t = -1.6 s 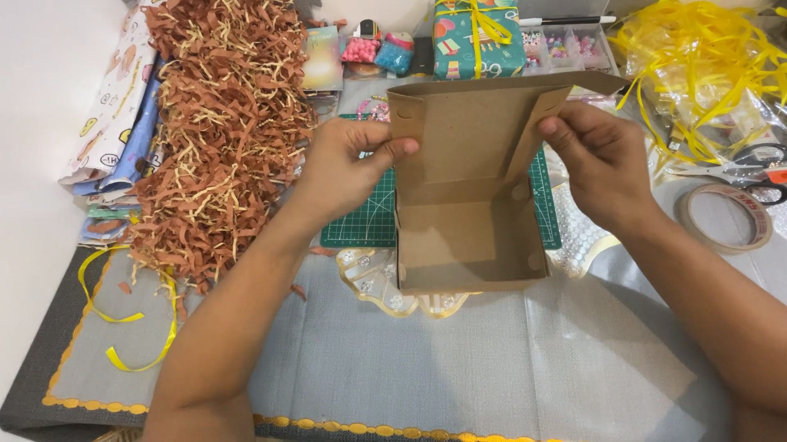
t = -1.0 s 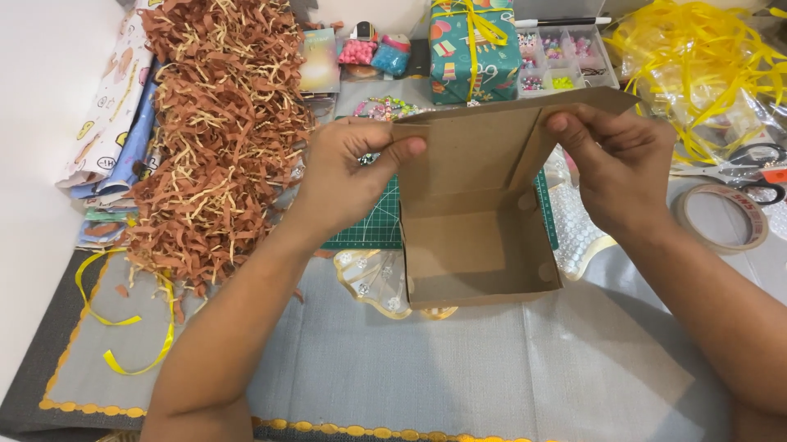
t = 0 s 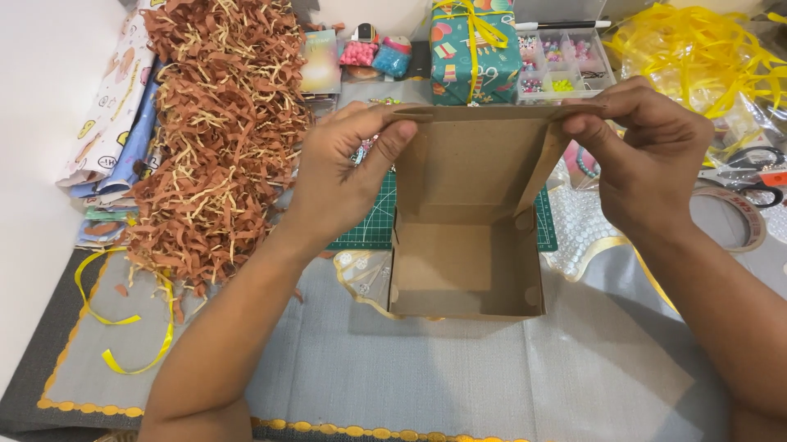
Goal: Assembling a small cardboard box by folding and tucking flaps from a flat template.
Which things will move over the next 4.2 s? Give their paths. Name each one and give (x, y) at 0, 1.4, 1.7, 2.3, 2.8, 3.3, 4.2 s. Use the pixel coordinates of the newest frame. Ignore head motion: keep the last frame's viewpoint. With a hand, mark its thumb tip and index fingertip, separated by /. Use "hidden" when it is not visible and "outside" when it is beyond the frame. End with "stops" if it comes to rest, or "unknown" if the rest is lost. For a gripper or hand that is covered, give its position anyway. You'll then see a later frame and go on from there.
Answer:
small brown cardboard box: (471, 215) (472, 237) (474, 209) (479, 202) (477, 205) (476, 205) (465, 205)
left hand: (409, 128)/(398, 156) (454, 182)/(409, 80) (403, 143)/(373, 72) (408, 123)/(411, 108) (428, 164)/(402, 78) (358, 115)/(407, 123) (418, 135)/(445, 113)
right hand: (564, 113)/(574, 111) (497, 188)/(583, 81) (563, 129)/(605, 77) (580, 103)/(640, 84) (578, 98)/(570, 111) (591, 127)/(554, 118) (444, 114)/(466, 126)

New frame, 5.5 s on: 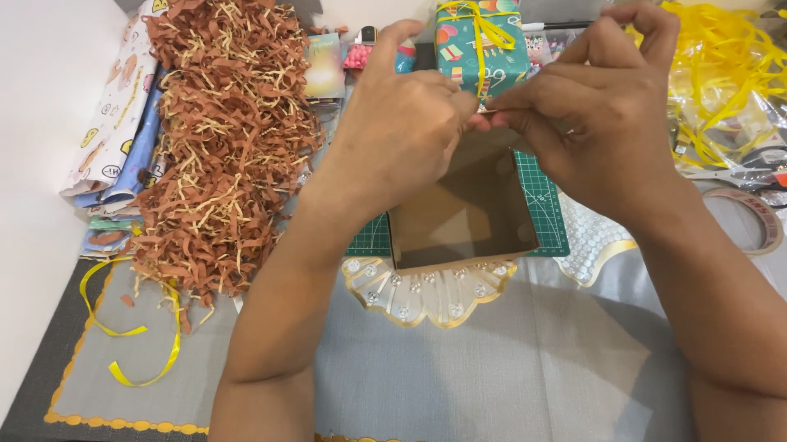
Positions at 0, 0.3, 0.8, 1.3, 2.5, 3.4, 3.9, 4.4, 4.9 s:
small brown cardboard box: (467, 194) (483, 195) (481, 182) (516, 202) (466, 195) (470, 182) (469, 184) (505, 184) (457, 172)
left hand: (454, 108)/(450, 125) (470, 126)/(455, 131) (406, 103)/(392, 115) (463, 132)/(469, 130) (392, 98)/(389, 113) (368, 157)/(388, 109) (355, 148)/(428, 85) (415, 162)/(439, 161) (394, 152)/(396, 166)
right hand: (479, 100)/(495, 106) (509, 90)/(500, 114) (538, 92)/(552, 87) (494, 96)/(529, 134) (578, 78)/(556, 94) (557, 133)/(561, 64) (557, 60)/(559, 61) (552, 60)/(559, 29) (443, 252)/(458, 185)

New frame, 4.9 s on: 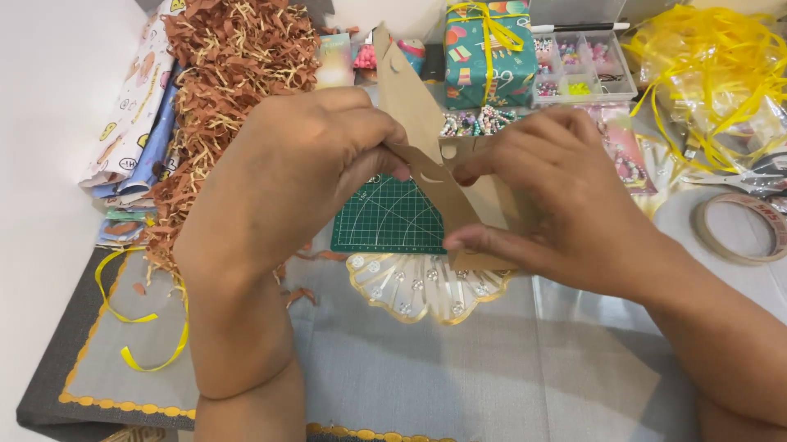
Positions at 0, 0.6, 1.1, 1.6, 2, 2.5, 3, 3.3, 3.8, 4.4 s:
small brown cardboard box: (460, 172) (455, 190) (463, 184) (477, 193) (466, 198) (452, 194) (453, 191) (448, 184) (451, 180) (465, 184)
left hand: (399, 152)/(400, 165) (408, 158)/(407, 151) (425, 179)/(416, 182) (408, 189)/(429, 198) (387, 224)/(376, 254) (399, 236)/(396, 248) (405, 231)/(409, 233) (392, 219)/(405, 222) (396, 214)/(407, 222) (431, 212)/(437, 218)
right hand: (444, 250)/(461, 185) (445, 204)/(458, 196) (440, 210)/(454, 210) (446, 231)/(446, 251) (430, 260)/(449, 278) (439, 265)/(438, 274) (437, 234)/(445, 258) (428, 225)/(431, 234) (420, 226)/(437, 225) (451, 227)/(472, 235)

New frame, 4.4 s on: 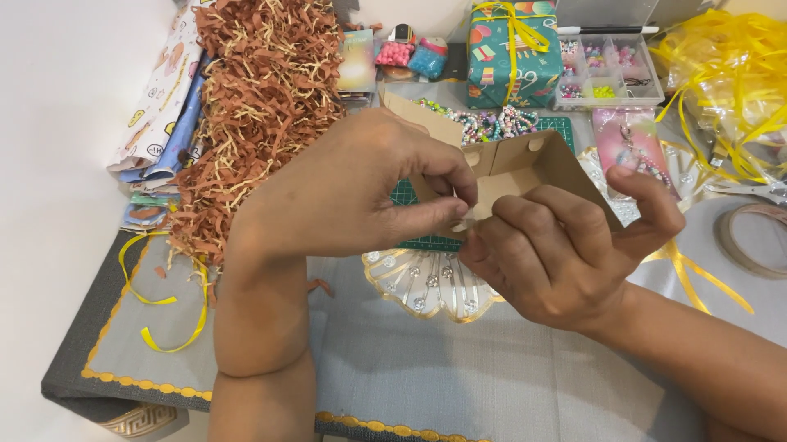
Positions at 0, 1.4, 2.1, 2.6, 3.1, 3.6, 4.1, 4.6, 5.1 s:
small brown cardboard box: (492, 180) (481, 170) (482, 184) (499, 196) (503, 171) (495, 159) (465, 174) (487, 179) (477, 181)
left hand: (457, 207)/(463, 213) (431, 207)/(441, 198) (436, 156)/(441, 167) (452, 173)/(483, 163) (502, 134)/(480, 103) (488, 186)/(475, 89) (386, 97)/(437, 51) (512, 120)/(518, 96) (522, 72)/(539, 101)
right hand: (476, 223)/(496, 232) (462, 211)/(493, 191) (478, 195)/(491, 185) (485, 193)/(487, 193) (481, 193)/(510, 206) (463, 209)/(475, 191) (563, 150)/(600, 81) (550, 104)/(579, 120) (540, 103)/(558, 95)

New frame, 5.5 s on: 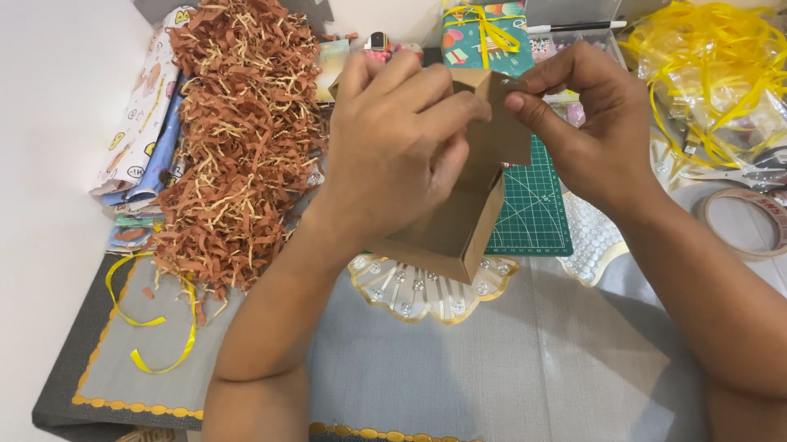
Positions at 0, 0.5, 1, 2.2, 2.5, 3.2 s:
small brown cardboard box: (453, 182) (436, 176) (435, 172) stops
left hand: (453, 125)/(478, 116) (496, 104)/(493, 100) (488, 106)/(489, 105) (484, 107)/(491, 103) (493, 109)/(494, 104) (492, 109)/(493, 103)

